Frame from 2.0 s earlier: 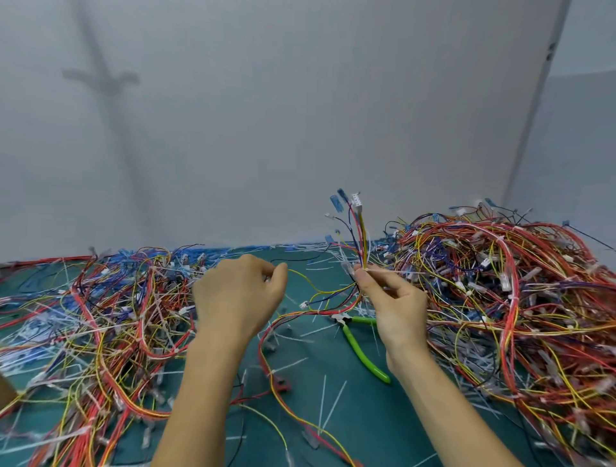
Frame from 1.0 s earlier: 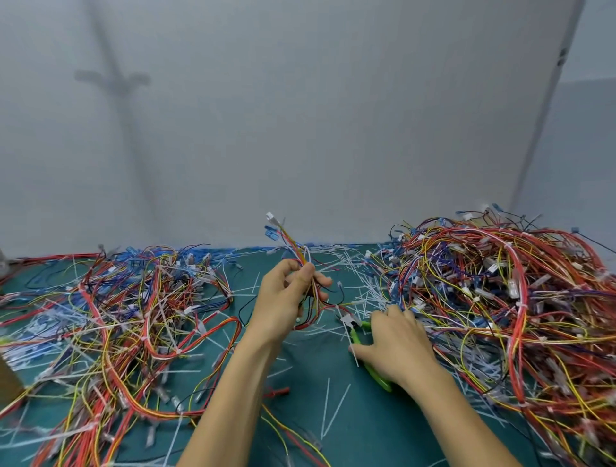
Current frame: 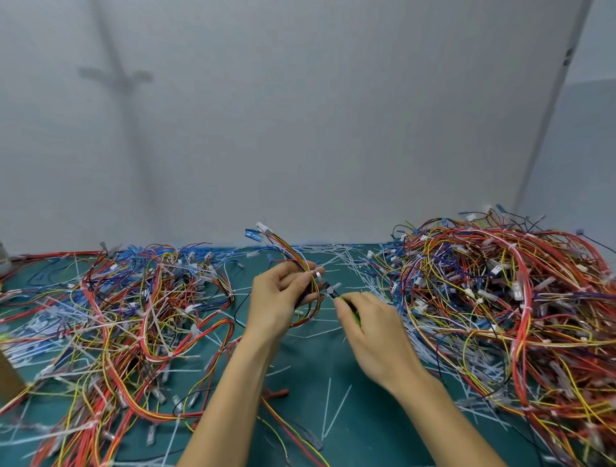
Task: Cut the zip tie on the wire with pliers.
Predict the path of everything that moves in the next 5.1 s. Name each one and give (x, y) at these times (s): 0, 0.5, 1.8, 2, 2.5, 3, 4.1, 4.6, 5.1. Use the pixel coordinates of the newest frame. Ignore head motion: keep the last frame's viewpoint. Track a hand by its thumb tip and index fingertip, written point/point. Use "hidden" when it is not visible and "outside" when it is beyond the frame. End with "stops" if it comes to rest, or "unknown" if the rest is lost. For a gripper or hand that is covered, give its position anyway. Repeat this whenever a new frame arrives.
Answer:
multicolored wire bundle: (308, 272) (307, 272) (307, 274) (304, 278) (314, 279) (301, 278) (285, 258) (289, 258) (293, 262)
green-handled pliers: (345, 303) (342, 303) (360, 293) (355, 296) (368, 286) (356, 286) (348, 327) stops
left hand: (308, 272)/(316, 267) (308, 271)/(315, 265) (315, 269)/(316, 275) (311, 263)/(306, 268) (329, 273)/(327, 268) (317, 272)/(310, 273) (299, 264)/(294, 267) (301, 266)/(299, 267) (305, 268)/(303, 269)
right hand: (337, 296)/(336, 305) (337, 298)/(333, 307) (333, 297)/(347, 303) (331, 310)/(339, 304) (348, 290)/(348, 286) (363, 274)/(337, 291) (338, 305)/(337, 337) stops

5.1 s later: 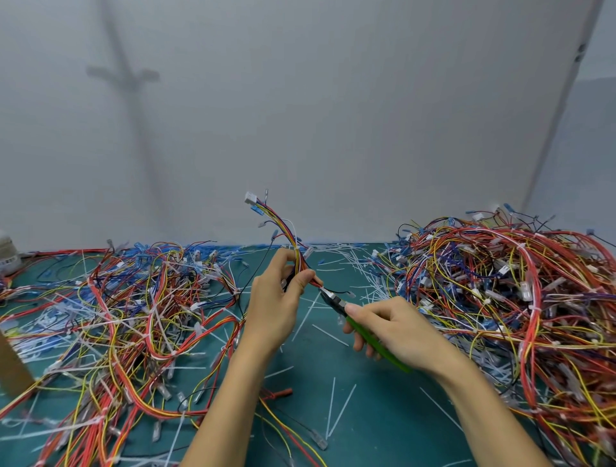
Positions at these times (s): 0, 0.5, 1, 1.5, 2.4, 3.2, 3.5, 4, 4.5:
multicolored wire bundle: (297, 260) (290, 260) (295, 268) (311, 269) (306, 275) (311, 279) (312, 281) stops
green-handled pliers: (356, 325) (351, 318) (340, 324) (340, 321) (354, 318) (347, 323) stops
left hand: (310, 267)/(308, 267) (305, 263)/(300, 267) (300, 283)/(281, 237) (315, 273)/(286, 235) (310, 294)/(263, 243) (309, 285)/(272, 246) (316, 286)/(276, 249) (314, 286)/(266, 249) (310, 282)/(269, 248)
right hand: (343, 302)/(346, 334) (343, 307)/(348, 334) (333, 298)/(332, 329) (337, 291)/(327, 323) (348, 288)/(340, 318) (339, 296)/(336, 327) (336, 297)/(332, 329) (335, 297)/(333, 330) (337, 296)/(339, 334)

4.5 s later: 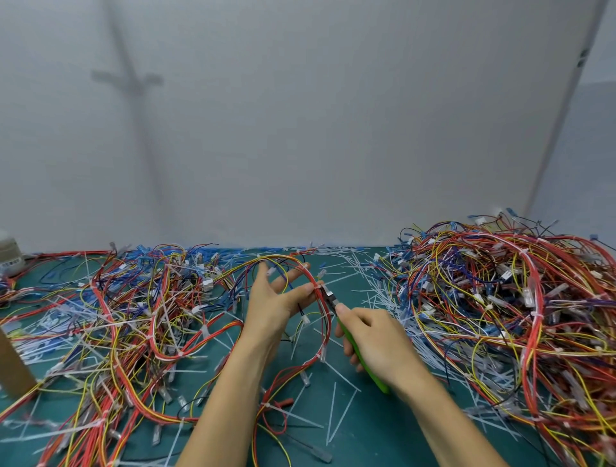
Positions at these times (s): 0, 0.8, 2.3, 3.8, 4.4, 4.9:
multicolored wire bundle: (316, 287) (312, 292) (317, 293) (322, 287) (348, 294) (341, 291)
green-handled pliers: (346, 329) (336, 337) (337, 340) (350, 317) (375, 292) (375, 294)
left hand: (312, 286)/(270, 252) (281, 277)/(249, 258) (287, 280)/(256, 260) (284, 271)/(252, 258) (340, 295)/(347, 307) (343, 300)/(350, 297)
right hand: (338, 300)/(340, 338) (320, 332)/(335, 349) (320, 336)/(331, 356) (327, 331)/(337, 326) (348, 298)/(352, 294) (349, 296)/(357, 293)

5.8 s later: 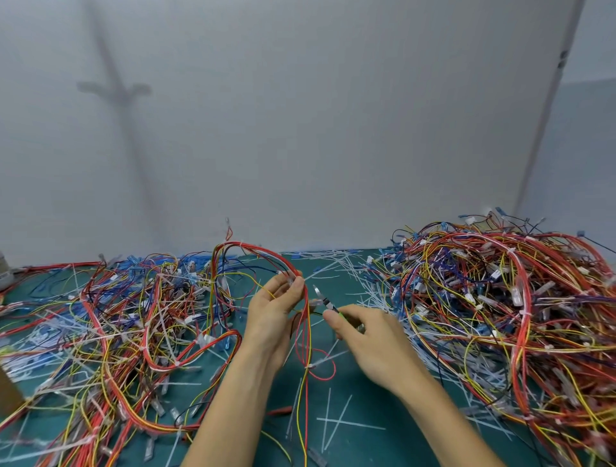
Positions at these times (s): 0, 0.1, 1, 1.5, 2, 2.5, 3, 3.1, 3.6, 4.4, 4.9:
multicolored wire bundle: (302, 287) (307, 287) (313, 288) (319, 288) (348, 294) (356, 296) (361, 300) (351, 294) (307, 277) stops
green-handled pliers: (341, 314) (340, 312) (340, 311) (344, 310) (380, 295) (393, 290) (398, 291) (398, 291) (382, 290) (339, 312) (340, 311)
left hand: (304, 281)/(306, 276) (309, 281)/(310, 276) (315, 284)/(315, 277) (316, 283)/(316, 273) (332, 304)/(328, 300) (350, 297)/(339, 295) (349, 354)/(352, 323) (349, 332)/(341, 308) (321, 294)/(305, 279) (316, 290)/(304, 278) (316, 293)/(304, 279)
right hand: (326, 307)/(333, 328) (326, 305)/(333, 323) (327, 301)/(342, 334) (316, 318)/(325, 318) (362, 293)/(361, 302) (376, 285)/(371, 293) (379, 284)/(374, 286) (381, 283)/(374, 289) (363, 275)/(363, 294) (331, 301)/(341, 329) (332, 302)/(345, 336)

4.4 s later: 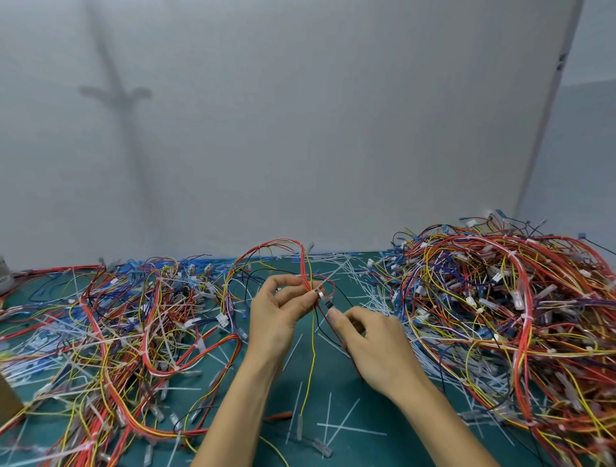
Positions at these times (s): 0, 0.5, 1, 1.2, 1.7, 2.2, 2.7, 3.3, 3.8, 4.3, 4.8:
multicolored wire bundle: (305, 279) (305, 278) (308, 279) (308, 280) (275, 275) (290, 282) (358, 286) (291, 306) (339, 289) (357, 295) (369, 292)
green-handled pliers: (339, 316) (341, 315) (340, 316) (340, 316) (371, 333) (374, 344) (380, 355) stops
left hand: (316, 294)/(304, 282) (317, 296)/(304, 283) (319, 297)/(305, 283) (319, 296)/(305, 282) (282, 280)/(265, 275) (294, 303)/(300, 268) (320, 329)/(342, 339) (292, 278)/(292, 265) (329, 300)/(342, 275) (314, 318)/(347, 274) (336, 306)/(354, 282)
right hand: (331, 305)/(342, 333) (332, 306)/(346, 340) (332, 307)/(344, 336) (332, 306)/(343, 334) (356, 323)/(377, 323) (354, 315)/(367, 312) (361, 294)/(351, 290) (329, 331)/(327, 325) (347, 292)/(350, 282) (382, 267)/(390, 261) (369, 281)/(385, 268)

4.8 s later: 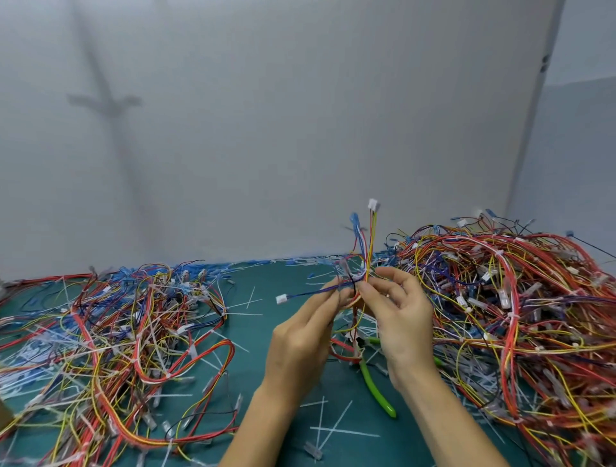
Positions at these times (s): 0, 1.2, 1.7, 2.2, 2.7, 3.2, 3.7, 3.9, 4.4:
multicolored wire bundle: (359, 294) (292, 285) (338, 293) (360, 298) (302, 291) (329, 290) (288, 333) (288, 332) (290, 339)
left hand: (327, 309)/(344, 284) (280, 279)/(285, 273) (320, 288)/(332, 278) (343, 327)/(352, 323) (303, 291)/(307, 276) (332, 307)/(327, 292) (262, 273)/(293, 280) (259, 281)/(275, 288) (281, 275)/(294, 276)
right hand: (359, 283)/(374, 270) (326, 307)/(328, 279) (334, 300)/(324, 286) (364, 283)/(368, 275) (311, 332)/(305, 318) (311, 333)/(308, 332) (316, 361)/(304, 359) (329, 356)/(312, 353) (328, 364)/(306, 359)

